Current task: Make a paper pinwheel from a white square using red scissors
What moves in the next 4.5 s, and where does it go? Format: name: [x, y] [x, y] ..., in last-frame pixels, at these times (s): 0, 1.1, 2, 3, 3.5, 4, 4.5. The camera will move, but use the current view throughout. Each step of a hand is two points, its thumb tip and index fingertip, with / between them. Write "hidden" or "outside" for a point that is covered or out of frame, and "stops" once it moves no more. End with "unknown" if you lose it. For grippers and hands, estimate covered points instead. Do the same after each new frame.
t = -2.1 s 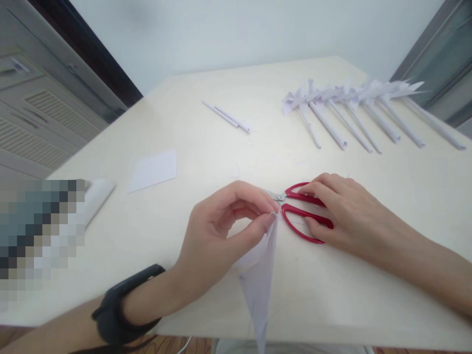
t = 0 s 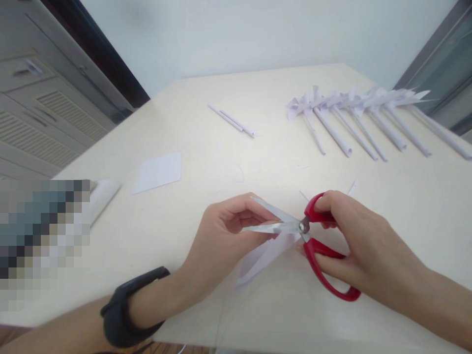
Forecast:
red-handled scissors: [306, 228] [328, 202] [315, 207] [321, 210] [308, 214] [305, 223] [305, 222]
white paper square with diagonal slits: [263, 254] [265, 236] [273, 246] [238, 266] [240, 266] [245, 261] [251, 262]
left hand: [281, 229]/[280, 226] [265, 201]/[259, 197] [275, 224]/[283, 205] [279, 216]/[281, 213] [285, 221]/[287, 222] [280, 215]/[280, 219] [282, 214]/[280, 220]
right hand: [311, 246]/[313, 227] [311, 229]/[318, 216] [311, 230]/[316, 219] [306, 233]/[320, 221] [306, 236]/[317, 225] [307, 241]/[312, 224] [313, 242]/[313, 223]

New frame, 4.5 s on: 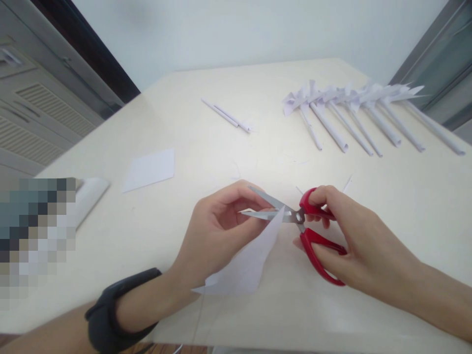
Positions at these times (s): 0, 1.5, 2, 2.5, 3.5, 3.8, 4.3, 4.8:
red-handled scissors: [301, 218] [329, 189] [323, 196] [310, 208] [321, 206] [314, 212] [304, 216] [305, 217]
white paper square with diagonal slits: [245, 261] [269, 230] [271, 242] [280, 271] [238, 257] [240, 258] [247, 254] [254, 253]
left hand: [277, 210]/[275, 216] [257, 191]/[250, 188] [267, 217]/[275, 197] [290, 237]/[294, 230] [271, 213]/[276, 213] [275, 215]/[273, 221] [277, 211]/[272, 213] [275, 214]/[270, 216]
right hand: [309, 238]/[308, 219] [310, 208]/[316, 205] [305, 222]/[318, 208] [298, 227]/[311, 218] [304, 227]/[315, 215] [302, 240]/[318, 218] [306, 235]/[310, 218] [311, 234]/[312, 217]

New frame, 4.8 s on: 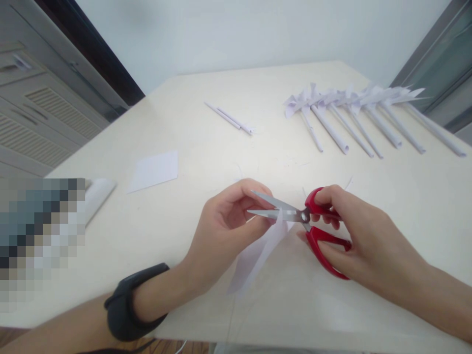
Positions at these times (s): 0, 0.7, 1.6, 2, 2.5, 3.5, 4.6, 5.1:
red-handled scissors: [307, 217] [326, 208] [329, 189] [330, 186] [331, 183] [311, 210] [319, 198] [321, 222]
white paper square with diagonal slits: [258, 251] [271, 246] [273, 226] [276, 226] [285, 232] [280, 264] [291, 307] [295, 300]
left hand: [278, 213]/[273, 216] [279, 216]/[278, 222] [258, 193]/[257, 183] [261, 195]/[260, 182] [266, 204]/[271, 190] [285, 228]/[298, 232] [282, 254]/[281, 256] [302, 254]/[292, 245]
right hand: [313, 234]/[314, 217] [314, 223]/[333, 219] [315, 212]/[323, 207] [317, 206]/[323, 201] [316, 205]/[325, 202] [299, 233]/[310, 223] [307, 218]/[319, 211] [308, 254]/[312, 227]

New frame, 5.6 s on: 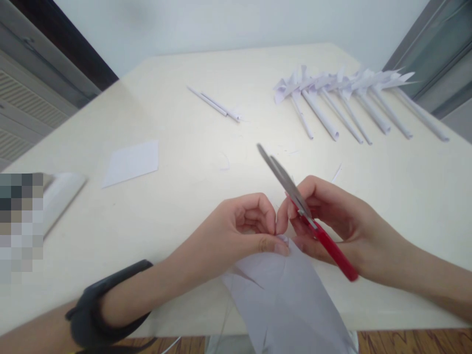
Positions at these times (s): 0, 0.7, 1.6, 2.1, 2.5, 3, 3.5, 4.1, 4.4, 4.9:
red-handled scissors: [310, 220] [314, 227] [317, 205] [309, 198] [291, 211] [300, 200] [292, 209] stops
white paper square with diagonal slits: [286, 293] [282, 297] [268, 273] [226, 259] [227, 255] [235, 243] [244, 249] stops
left hand: [287, 252]/[273, 234] [291, 249]/[276, 232] [285, 227]/[283, 225] [272, 214]/[271, 213] [264, 203]/[262, 206] [260, 200]/[261, 204] [256, 205]/[262, 207] [256, 212]/[269, 209] [256, 211]/[265, 207] [258, 211]/[264, 207]
right hand: [297, 247]/[298, 223] [299, 247]/[307, 226] [293, 224]/[301, 200] [293, 228]/[307, 209] [290, 232]/[301, 218] [292, 218]/[305, 211] [301, 227]/[301, 209] [300, 225]/[298, 206] [304, 227]/[302, 207] [302, 227]/[306, 212]

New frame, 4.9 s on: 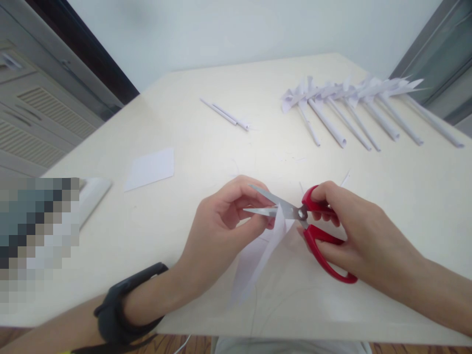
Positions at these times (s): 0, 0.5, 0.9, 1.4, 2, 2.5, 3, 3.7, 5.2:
red-handled scissors: [303, 215] [312, 195] [304, 191] [306, 187] [305, 193] [335, 205] stops
white paper square with diagonal slits: [260, 251] [264, 250] [271, 250] [275, 235] [280, 226] [288, 211] [290, 201] [289, 215] [284, 198]
left hand: [269, 215]/[275, 211] [275, 211]/[279, 218] [274, 205]/[270, 205] [265, 194]/[257, 192] [263, 195]/[258, 185] [259, 198]/[258, 182] [257, 196]/[254, 181] [280, 220]/[287, 221] [287, 214]/[292, 212]
right hand: [311, 232]/[315, 217] [310, 209]/[318, 205] [314, 200]/[310, 190] [314, 198]/[315, 187] [315, 201]/[307, 191] [336, 180]/[319, 177] [347, 159]/[315, 178] [316, 206]/[321, 168] [300, 232]/[292, 234]

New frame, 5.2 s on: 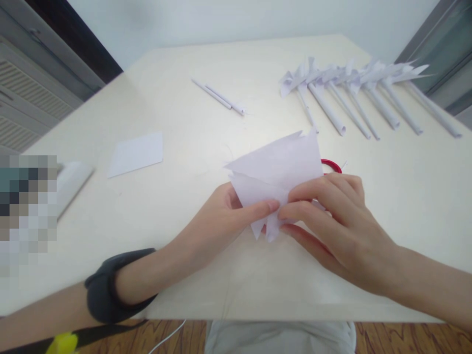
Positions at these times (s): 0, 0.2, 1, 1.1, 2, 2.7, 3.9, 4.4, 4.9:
white paper square with diagonal slits: [279, 185] [277, 184] [274, 178] [273, 178] [281, 205] [283, 208] [264, 182] stops
left hand: [281, 201]/[286, 200] [280, 199]/[286, 195] [274, 198]/[281, 201] [274, 197]/[279, 204] [280, 212]/[278, 228] [283, 213]/[277, 222] [264, 187]/[260, 196] [261, 184]/[258, 196] [261, 184]/[259, 195]
right hand: [294, 219]/[286, 222] [289, 226]/[286, 222] [284, 223]/[285, 224] [285, 224]/[286, 229] [298, 200]/[298, 206] [296, 206]/[296, 209] [309, 203]/[303, 193] [315, 199]/[307, 200] [312, 204]/[307, 203]

